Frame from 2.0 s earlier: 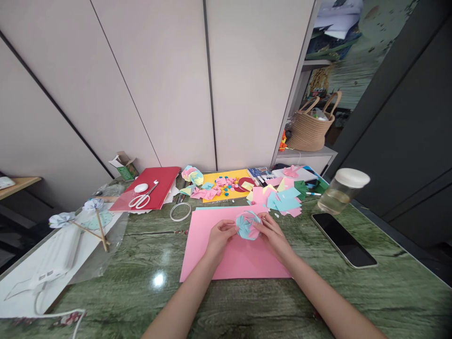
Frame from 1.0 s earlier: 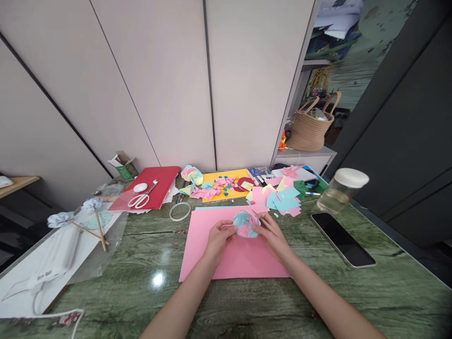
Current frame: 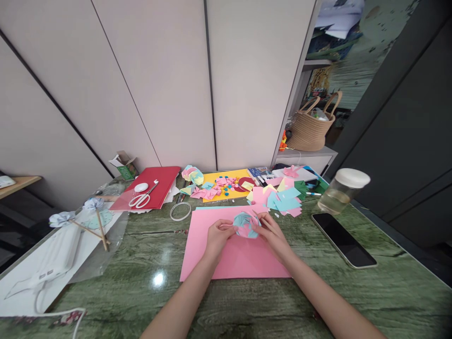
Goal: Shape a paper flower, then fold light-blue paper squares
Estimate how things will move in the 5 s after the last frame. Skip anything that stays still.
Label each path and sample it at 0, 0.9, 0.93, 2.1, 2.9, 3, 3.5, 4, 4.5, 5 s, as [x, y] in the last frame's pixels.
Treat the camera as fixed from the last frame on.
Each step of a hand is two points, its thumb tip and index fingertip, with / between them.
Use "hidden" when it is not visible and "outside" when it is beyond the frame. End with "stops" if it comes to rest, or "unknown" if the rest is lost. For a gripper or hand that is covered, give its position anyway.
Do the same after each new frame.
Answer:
pink and blue paper flower: [246, 225] [243, 227] [243, 227] [247, 225] [245, 224] [244, 225] [244, 226] [240, 225] [248, 239] [244, 235]
wooden stick: [264, 222] [262, 223] [262, 223] [267, 223] [267, 224] [267, 224] [264, 226] [264, 227] [267, 240] [261, 238]
left hand: [237, 227]/[232, 224] [236, 227]/[228, 225] [236, 228]/[228, 225] [241, 227]/[234, 225] [239, 227]/[232, 224] [236, 227]/[231, 223] [236, 225]/[231, 219] [229, 230]/[232, 224] [235, 239]/[242, 234] [235, 237]/[242, 228]
right hand: [255, 226]/[258, 222] [252, 230]/[256, 223] [252, 230]/[256, 223] [256, 223]/[256, 219] [254, 225]/[256, 220] [253, 227]/[254, 221] [253, 228]/[251, 222] [251, 232]/[252, 221] [259, 240]/[254, 235] [255, 239]/[249, 231]

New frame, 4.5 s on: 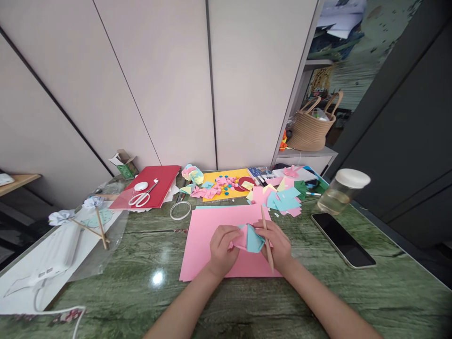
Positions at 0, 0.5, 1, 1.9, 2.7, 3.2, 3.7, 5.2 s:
pink and blue paper flower: [249, 238] [245, 235] [234, 228] [234, 227] [229, 225] [235, 227] [240, 234] [224, 215]
wooden stick: [267, 239] [262, 237] [265, 230] [262, 226] [262, 226] [267, 224] [263, 229] [264, 224]
left hand: [235, 239]/[242, 234] [236, 236]/[243, 228] [237, 225]/[235, 224] [236, 225]/[233, 226] [231, 226]/[234, 220] [236, 224]/[233, 222] [242, 231]/[239, 228] [225, 216]/[223, 216]
right hand: [259, 240]/[254, 234] [255, 238]/[249, 230] [255, 228]/[253, 223] [255, 222]/[252, 222] [256, 223]/[252, 220] [257, 222]/[259, 222] [251, 230]/[254, 226] [256, 221]/[258, 220]

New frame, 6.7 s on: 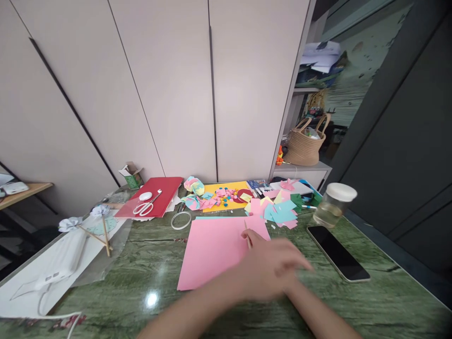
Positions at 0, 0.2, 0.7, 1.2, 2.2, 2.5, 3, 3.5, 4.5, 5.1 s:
left hand: [265, 245]/[282, 244] [223, 207]/[228, 200] [210, 203]/[209, 199] [212, 201]/[213, 193] unknown

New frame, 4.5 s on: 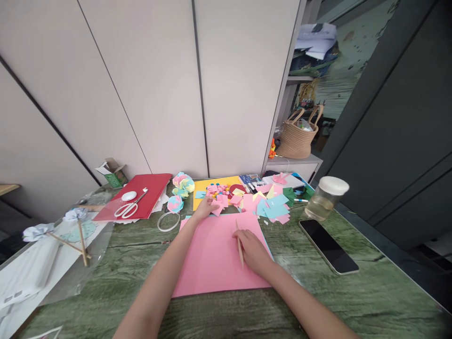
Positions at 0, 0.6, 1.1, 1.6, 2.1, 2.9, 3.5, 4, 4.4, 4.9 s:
wooden stick: [239, 244] [244, 242] [274, 236] [275, 229] stops
small pink paper piece: hidden [215, 206] [220, 213] [237, 220] [240, 226] [249, 217] hidden hidden hidden hidden
large pink paper sheet: [215, 252] [215, 252] [215, 252] [215, 252] [215, 252] [215, 252] [220, 247] [217, 238] [216, 245] [208, 245]
right hand: [243, 244]/[234, 239] [250, 237]/[242, 236] [276, 222]/[273, 221] [252, 221]/[246, 225] [249, 228]/[247, 226] [249, 227]/[246, 226] [228, 291]/[220, 265] [229, 279]/[227, 263] [266, 227]/[261, 225] [265, 247]/[265, 236]

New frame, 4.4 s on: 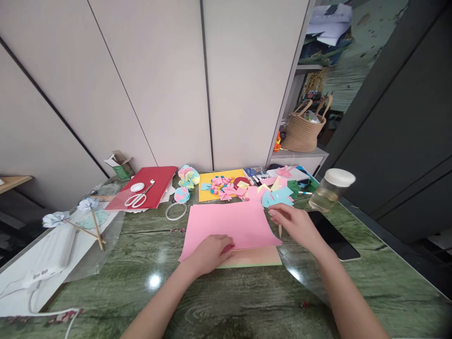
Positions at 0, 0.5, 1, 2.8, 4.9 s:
large pink paper sheet: [230, 225] [222, 225] [222, 227] hidden [262, 241]
light-blue paper sheet: hidden hidden [247, 232] [250, 248] [277, 192]
left hand: [234, 254]/[237, 246] [230, 241]/[224, 250] [233, 258]/[231, 242] unknown
right hand: [272, 215]/[266, 214] [270, 234]/[270, 225] [268, 231]/[264, 225] [275, 237]/[270, 231] [314, 181]/[312, 172]

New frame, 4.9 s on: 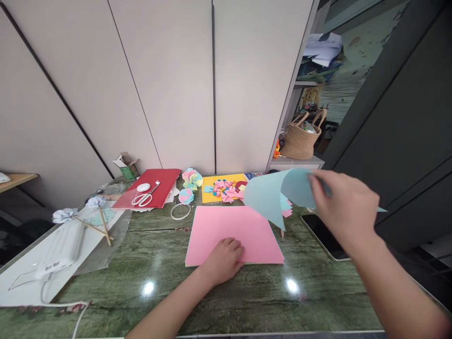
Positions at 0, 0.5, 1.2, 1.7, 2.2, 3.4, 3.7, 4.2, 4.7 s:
light-blue paper sheet: [279, 191] [240, 227] [231, 231] [226, 236] [227, 231] [251, 207] [243, 212] [246, 228] [245, 223]
left hand: [245, 265]/[247, 252] [198, 208]/[207, 208] [203, 222]/[201, 208] [208, 224]/[210, 214] [217, 220]/[217, 217] [236, 182]/[231, 194] [237, 185]/[229, 200] [249, 197]/[248, 208] [246, 201]/[246, 206]
right hand: [310, 182]/[309, 174] [258, 256]/[246, 252] [273, 242]/[271, 225] [254, 238]/[247, 222] [217, 269]/[206, 249] [269, 180]/[270, 179] [266, 181]/[268, 169] [252, 194]/[250, 196] [259, 190]/[255, 191]

